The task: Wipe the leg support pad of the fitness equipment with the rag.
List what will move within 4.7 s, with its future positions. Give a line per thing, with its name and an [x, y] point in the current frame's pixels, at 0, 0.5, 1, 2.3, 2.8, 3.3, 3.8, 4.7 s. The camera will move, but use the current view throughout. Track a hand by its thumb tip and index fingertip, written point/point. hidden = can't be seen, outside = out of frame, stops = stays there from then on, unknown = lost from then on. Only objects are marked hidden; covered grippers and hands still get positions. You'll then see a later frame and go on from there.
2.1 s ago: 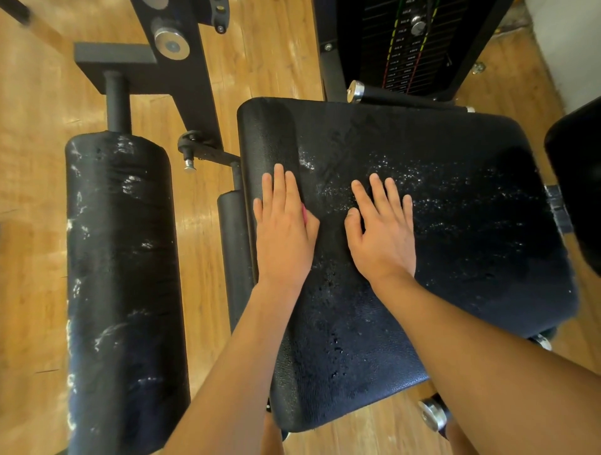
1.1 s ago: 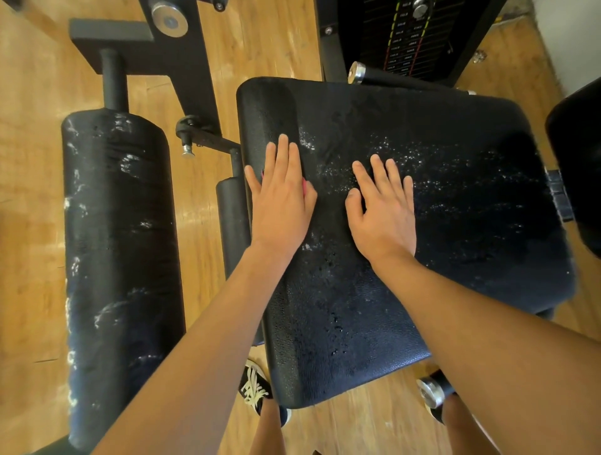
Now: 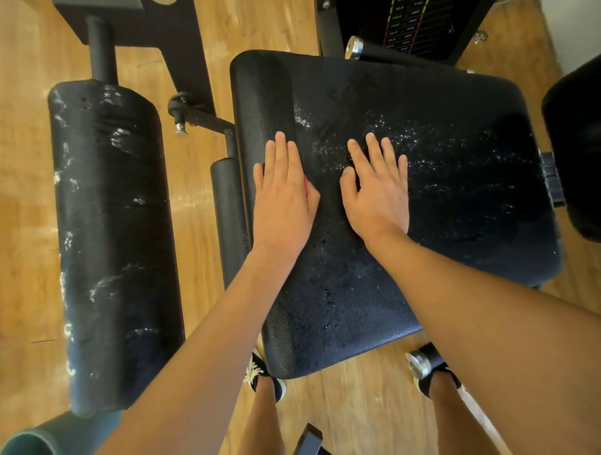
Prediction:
pink and black rag: [303, 183] [311, 247] [274, 221] [289, 299] [331, 318] [321, 291] [300, 119] [295, 65]
left hand: [303, 176]/[285, 139] [312, 237]/[297, 204] [310, 227]/[292, 193] [329, 308]/[314, 267] [326, 304]/[311, 262] [320, 289]/[304, 250] [300, 114]/[277, 78] [296, 55]/[281, 23]
right hand: [353, 167]/[357, 139] [353, 167]/[357, 140] [352, 167]/[356, 139] [352, 166]/[357, 139] [353, 166]/[357, 139] [353, 165]/[357, 138] [372, 159]/[382, 132] [372, 160]/[381, 137]

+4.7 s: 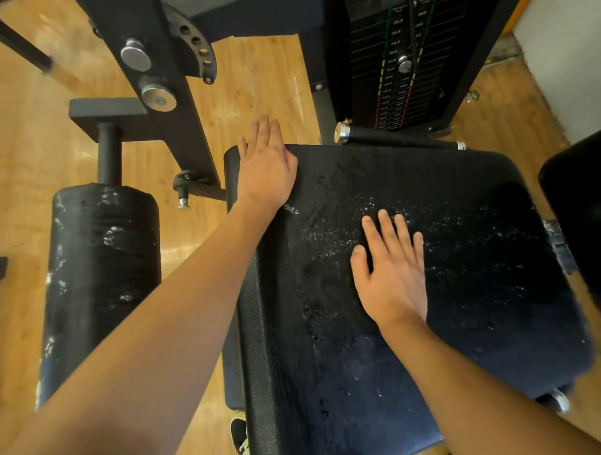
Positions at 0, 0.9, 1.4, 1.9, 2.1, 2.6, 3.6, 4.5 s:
pink and black rag: [284, 154] [288, 180] [289, 172] [288, 184] [289, 185] [292, 209] [296, 227] [302, 265]
left hand: [284, 147]/[269, 119] [288, 177]/[271, 144] [287, 166]/[271, 134] [288, 182]/[271, 149] [288, 180]/[271, 147] [291, 205]/[277, 169] [295, 223]/[278, 186] [300, 255]/[284, 217]

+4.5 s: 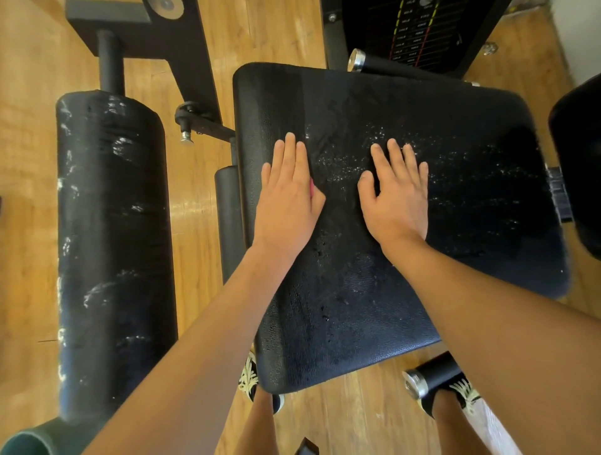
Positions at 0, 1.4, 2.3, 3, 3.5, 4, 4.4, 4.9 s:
pink and black rag: [310, 188] [321, 236] [321, 222] [321, 240] [331, 342] [335, 311] [314, 310] [309, 307]
left hand: [309, 177]/[295, 139] [323, 231]/[305, 190] [324, 216]/[307, 173] [323, 238]/[306, 195] [331, 334]/[316, 285] [344, 300]/[321, 252] [290, 256]/[276, 216] [283, 185]/[285, 159]
right hand: [372, 171]/[382, 144] [371, 171]/[381, 144] [371, 170]/[381, 143] [371, 170]/[381, 143] [372, 171]/[380, 144] [371, 170]/[380, 144] [361, 231]/[364, 202] [300, 326]/[308, 283]

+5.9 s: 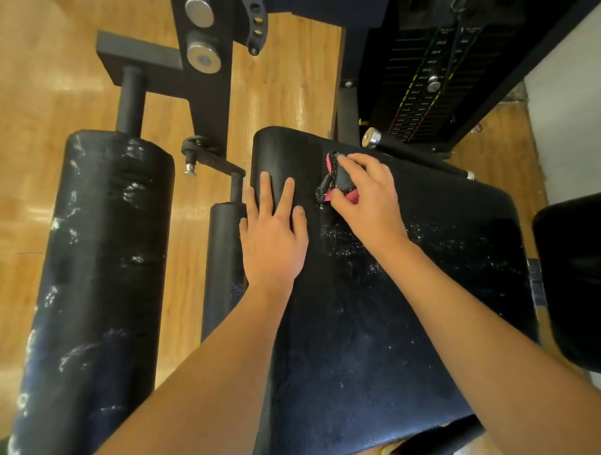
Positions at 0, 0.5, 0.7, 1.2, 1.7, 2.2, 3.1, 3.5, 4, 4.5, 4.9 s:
pink and black rag: [335, 180] [326, 172] [323, 167] [321, 164] [321, 176] [321, 177] [327, 220] [325, 210] [325, 220] [321, 219] [323, 262]
right hand: [338, 192]/[345, 157] [323, 166]/[333, 146] [326, 161]/[331, 144] [323, 159]/[329, 144] [325, 163]/[326, 150] [326, 162]/[327, 146] [329, 205]/[330, 189] [329, 197]/[330, 180] [329, 207]/[330, 191] [325, 204]/[327, 189] [326, 249]/[327, 230]

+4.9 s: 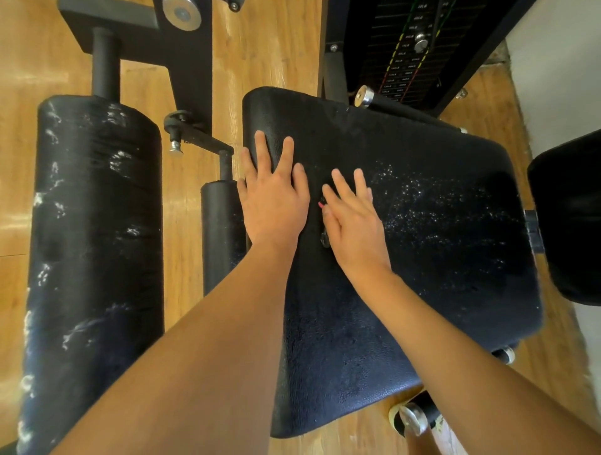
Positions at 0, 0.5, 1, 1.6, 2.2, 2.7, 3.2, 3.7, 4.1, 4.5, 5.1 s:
pink and black rag: [326, 222] [328, 238] [332, 261] [337, 286] [336, 282] [335, 317] [337, 345] [338, 360] [336, 335] [339, 377] [352, 298]
left hand: [294, 165]/[281, 139] [293, 165]/[281, 139] [297, 169]/[286, 143] [312, 189]/[311, 159] [311, 190]/[309, 160] [310, 189]/[309, 159] [310, 189]/[308, 160] [310, 188]/[308, 161] [311, 188]/[308, 160] [312, 188]/[308, 159] [307, 175]/[292, 144]
right hand: [328, 208]/[327, 190] [332, 225]/[331, 205] [336, 248]/[335, 228] [341, 270]/[341, 250] [340, 267]/[344, 245] [340, 303]/[340, 277] [343, 336]/[344, 304] [347, 346]/[346, 314] [344, 324]/[349, 295] [344, 360]/[346, 329] [361, 290]/[358, 270]

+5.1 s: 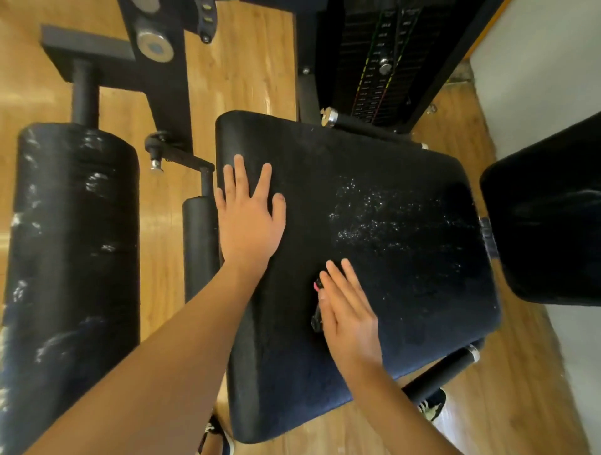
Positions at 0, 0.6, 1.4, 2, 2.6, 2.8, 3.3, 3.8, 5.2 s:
pink and black rag: [319, 305] [300, 142] [300, 154] [303, 179] [300, 185] [298, 170] [300, 193] [300, 213] [307, 252]
right hand: [328, 296]/[324, 278] [304, 125]/[302, 117] [303, 140]/[300, 133] [304, 164]/[301, 151] [301, 169]/[299, 156] [300, 153]/[300, 144] [301, 179]/[301, 165] [304, 197]/[303, 181] [308, 238]/[305, 222]

